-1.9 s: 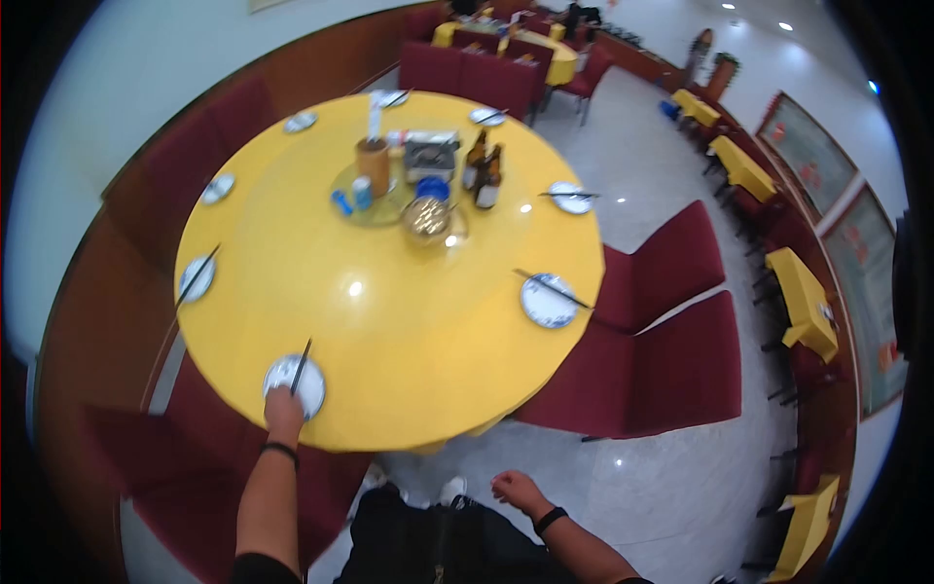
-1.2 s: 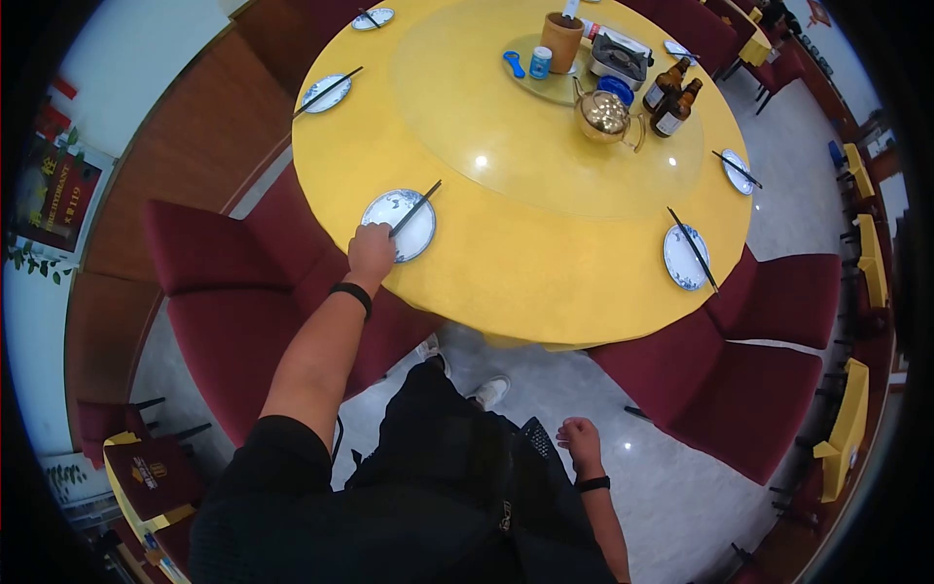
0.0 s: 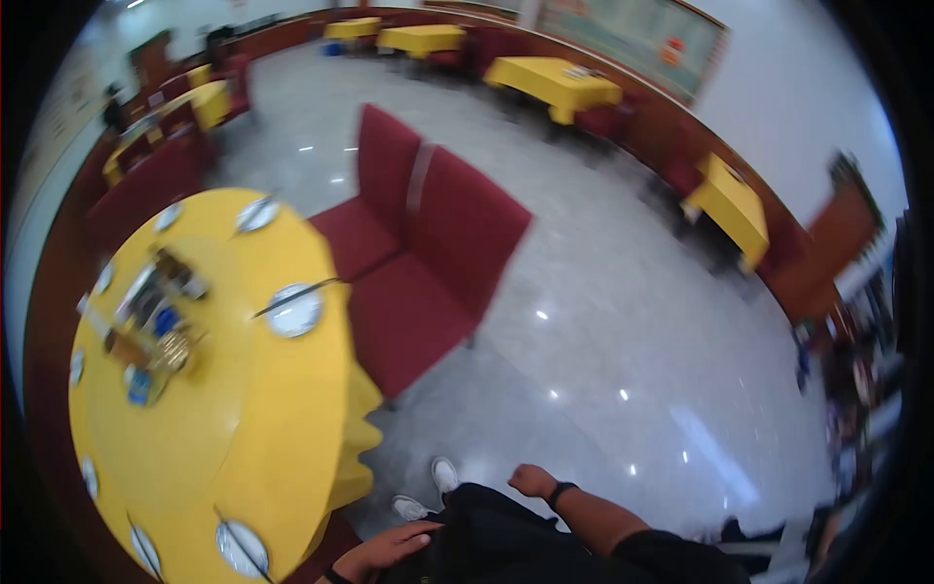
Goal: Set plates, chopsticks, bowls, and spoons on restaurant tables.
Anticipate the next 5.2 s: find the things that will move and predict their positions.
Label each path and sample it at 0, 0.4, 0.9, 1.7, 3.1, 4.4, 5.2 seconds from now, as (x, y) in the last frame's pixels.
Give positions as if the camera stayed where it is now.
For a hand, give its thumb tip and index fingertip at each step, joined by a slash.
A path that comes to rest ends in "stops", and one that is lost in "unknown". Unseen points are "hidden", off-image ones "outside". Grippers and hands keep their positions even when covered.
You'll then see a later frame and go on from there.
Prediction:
left hand: (429, 536)/(443, 524) (453, 502)/(453, 500) (556, 399)/(545, 405) (600, 248)/(593, 255) (533, 130)/(532, 136) unknown
right hand: (508, 478)/(517, 481) (535, 482)/(539, 486) (605, 416)/(604, 423) (630, 324)/(630, 334) (616, 186)/(617, 192) unknown

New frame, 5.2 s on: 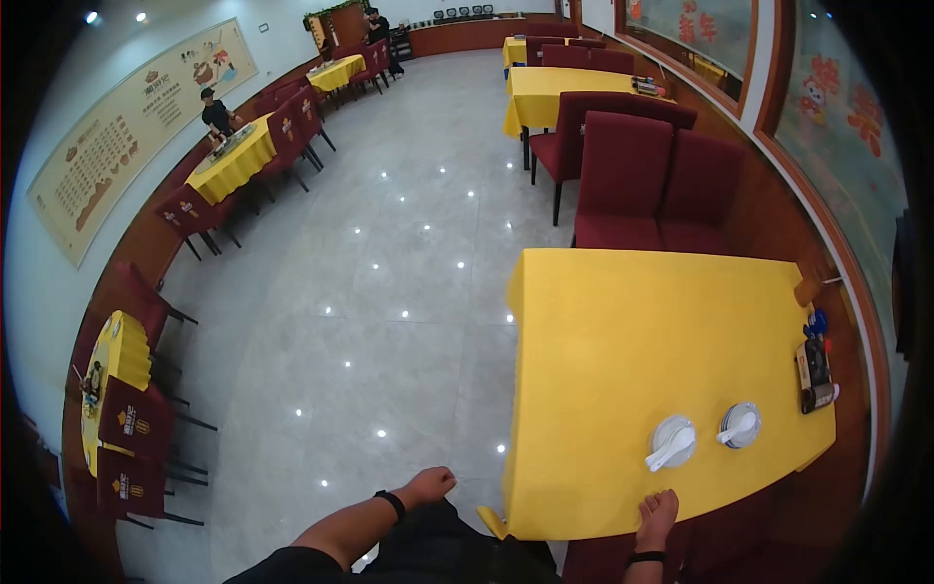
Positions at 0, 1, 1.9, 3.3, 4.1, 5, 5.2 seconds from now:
stack of white bowls: (674, 439) (672, 441) (618, 455) stops
bunch of white spoons: (668, 448) (667, 448) (620, 461) (633, 455) (620, 440) (619, 447) (624, 448)
left hand: (455, 480)/(449, 481) (656, 426)/(648, 417) (610, 452)/(604, 434) (606, 464)/(601, 442) (591, 450)/(591, 440) (594, 457)/(584, 446) (596, 457)/(586, 446)
right hand: (663, 492)/(667, 486) (691, 439)/(677, 432) (637, 454)/(627, 446) (636, 454)/(620, 450) (700, 464)/(697, 467) (731, 419)/(740, 425) (729, 421)/(739, 425)

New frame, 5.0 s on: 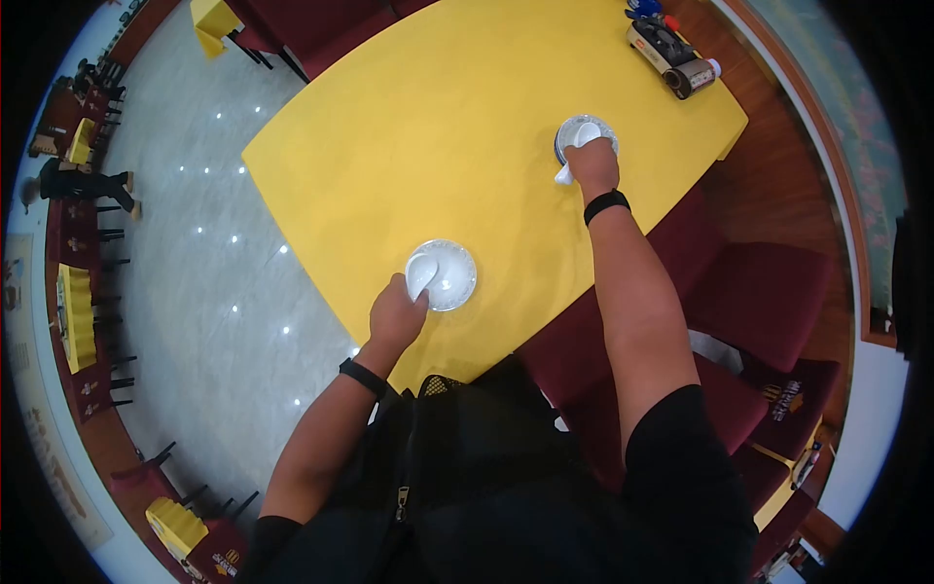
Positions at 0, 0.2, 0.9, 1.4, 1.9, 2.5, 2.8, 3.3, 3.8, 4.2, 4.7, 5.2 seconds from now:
stack of white bowls: (442, 274) (442, 274) (442, 274) (441, 273) (419, 270) (454, 285) (445, 299) (443, 287) (438, 263) (443, 264) (450, 260) (456, 257)
stack of blue-striped bowls: (584, 142) (584, 142) (584, 142) (586, 144) (558, 131) (568, 175) (546, 214) (532, 217) (507, 240) stops
bunch of white spoons: (420, 274) (425, 273) (417, 271) (381, 270) (371, 265) (409, 274) (401, 290) (399, 283) (398, 267) (405, 263) (411, 257) (419, 249)
bunch of white spoons: (582, 142) (584, 142) (609, 137) (633, 163) (598, 143) (605, 168) (584, 192) (570, 197) (547, 218) (539, 221) stops
white bowl with patterned rim: (585, 139) (585, 139) (585, 139) (587, 141) (559, 129) (570, 174) (551, 213) (537, 217) (511, 240) stops
left hand: (425, 289)/(407, 285) (427, 288)/(407, 284) (420, 286)/(403, 281) (422, 275)/(401, 277) (429, 282)/(415, 281) (433, 290)/(429, 294) (428, 303)/(427, 306) (425, 289)/(425, 290) (426, 271)/(430, 268) (430, 272)/(439, 261) (436, 268)/(445, 253) (443, 266)/(457, 247)
right hand: (575, 146)/(596, 144) (574, 148)/(595, 145) (601, 143)/(601, 143) (607, 148)/(617, 164) (596, 154)/(596, 152) (572, 182)/(580, 172) (557, 209)/(565, 190) (538, 219)/(546, 199) (515, 240)/(525, 217) (510, 244)/(513, 223) stops

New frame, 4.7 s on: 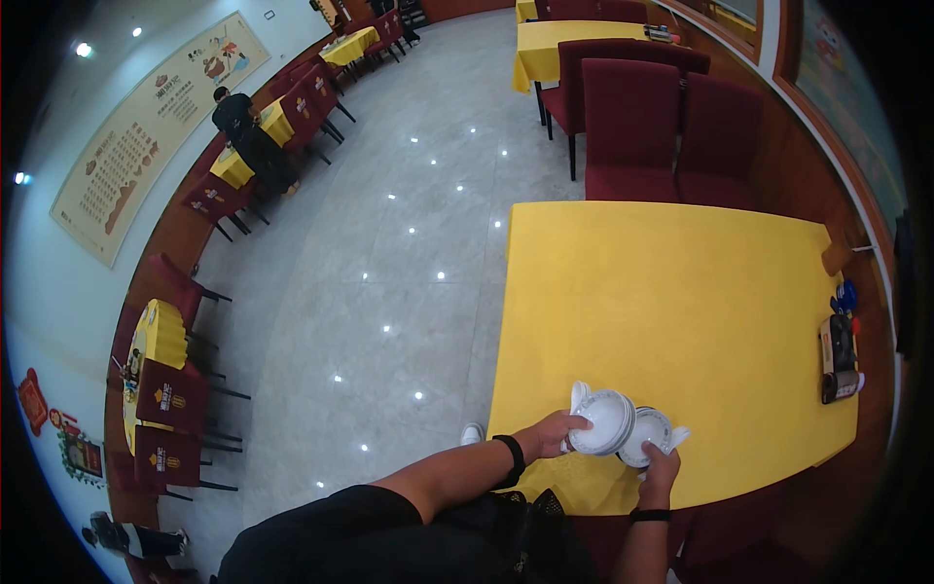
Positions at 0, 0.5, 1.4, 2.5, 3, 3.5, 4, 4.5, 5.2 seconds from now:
stack of white bowls: (603, 422) (611, 424) (592, 425) (377, 418) (260, 461) (231, 434) (207, 393) (182, 343) (165, 327)
stack of blue-striped bowls: (645, 437) (647, 438) (633, 443) (476, 457) (334, 425) (279, 373) (235, 327) (211, 302) (184, 281)
bunch of white spoons: (579, 397) (592, 398) (576, 400) (350, 399) (245, 461) (219, 437) (197, 401) (175, 351) (158, 338)
bunch of white spoons: (677, 438) (675, 440) (661, 447) (485, 502) (353, 461) (292, 385) (245, 329) (216, 307) (187, 272)
white bowl with patterned rim: (647, 438) (649, 439) (635, 444) (489, 459) (343, 421) (288, 369) (243, 322) (217, 298) (190, 279)
left hand: (590, 420)/(601, 413) (599, 424)/(615, 417) (580, 429)/(596, 424) (356, 426)/(374, 408) (253, 468)/(260, 455) (226, 433)/(233, 426) (201, 394)/(207, 389) (177, 347)/(182, 344) (162, 329)/(164, 331)
right hand: (646, 440)/(657, 429) (644, 443)/(654, 429) (630, 456)/(635, 435) (480, 475)/(482, 474) (335, 445)/(349, 433) (279, 369)/(283, 366) (237, 328)/(241, 328) (212, 301)/(216, 301) (185, 280)/(187, 282)

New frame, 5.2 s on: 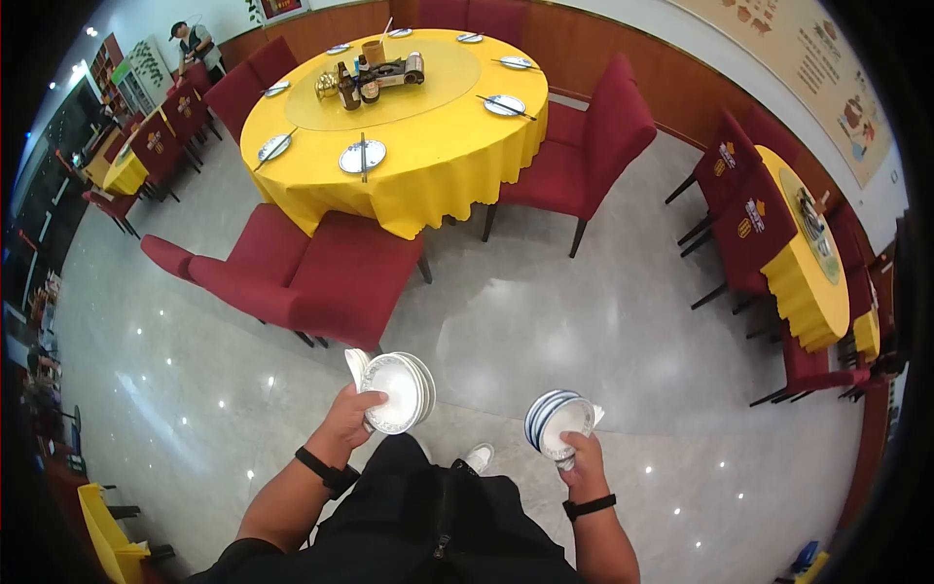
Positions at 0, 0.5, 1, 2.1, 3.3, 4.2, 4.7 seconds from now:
stack of white bowls: (397, 391) (442, 219) (432, 148) (422, 135) stops
stack of blue-striped bowls: (559, 423) (537, 278) (496, 144) (457, 114) stops
bunch of white spoons: (356, 366) (405, 208) (402, 144) (396, 137) (393, 143) (433, 117) (442, 117)
bunch of white spoons: (591, 419) (566, 284) (522, 143) (471, 106) (479, 98) (509, 77) (548, 64)
white bowl with patterned rim: (566, 428) (544, 285) (502, 150) (457, 121) (461, 112) (491, 85) (530, 65)
left hand: (382, 393)/(389, 370) (427, 213)/(426, 209) (420, 148)/(418, 150) (416, 136)/(411, 140) (407, 139)/(406, 147) (448, 118)/(443, 123) (456, 118)/(452, 124)
right hand: (564, 429)/(563, 404) (543, 285)/(541, 280) (506, 152)/(505, 151) (464, 115)/(473, 116) (469, 105)/(483, 106) (501, 79)/(503, 83) (537, 66)/(540, 69)

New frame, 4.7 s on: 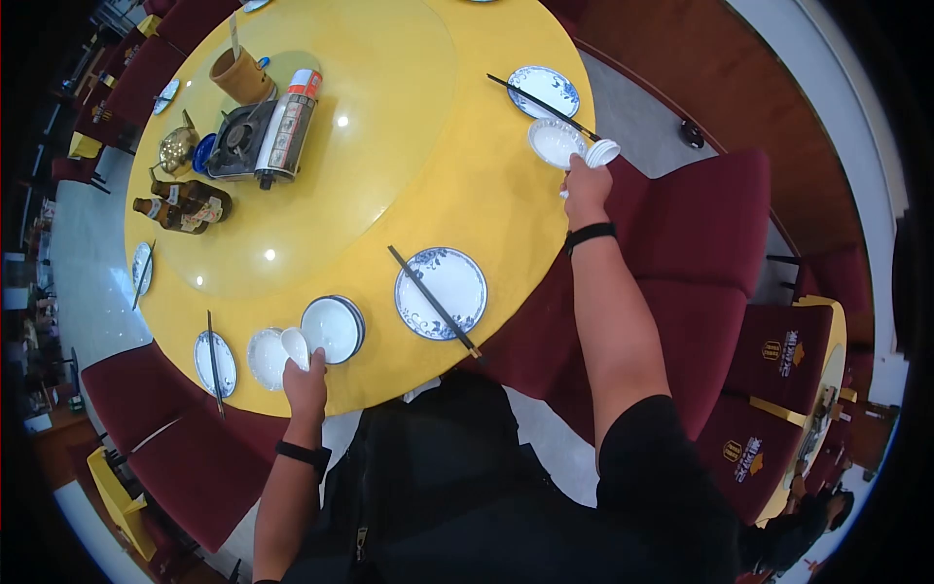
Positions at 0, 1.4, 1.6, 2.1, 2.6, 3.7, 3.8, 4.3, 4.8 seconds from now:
bunch of white spoons: (295, 347) (292, 342) (292, 344) (292, 342) (288, 340) (416, 276) (415, 276) (399, 294) (347, 325)
bunch of white spoons: (600, 155) (568, 76) (562, 72) (577, 66) (602, 96) (498, 286) (482, 285) (456, 279) (474, 290)
white bowl with patterned rim: (556, 143) (550, 85) stops
blue-rimmed white bowl: (330, 328) (330, 328) (330, 328) (330, 328) (330, 328) (452, 285) (450, 286) (437, 292) (437, 292)
single white spoon: hidden hidden hidden hidden hidden hidden (468, 287) (443, 297) (444, 294)
left hand: (320, 350)/(316, 354) (319, 350)/(312, 351) (318, 350)/(311, 350) (319, 350)/(312, 350) (315, 347)/(309, 348) (428, 294)/(416, 287) (429, 293)/(415, 288) (410, 309)/(403, 310) (365, 341)/(369, 343)
right hand: (571, 151)/(575, 158) (561, 88)/(572, 90) (560, 87)/(568, 88) (578, 79)/(587, 77) (585, 107)/(600, 107) (493, 304)/(501, 299) (481, 303)/(491, 297) (463, 297)/(475, 287) (461, 313)/(475, 300)

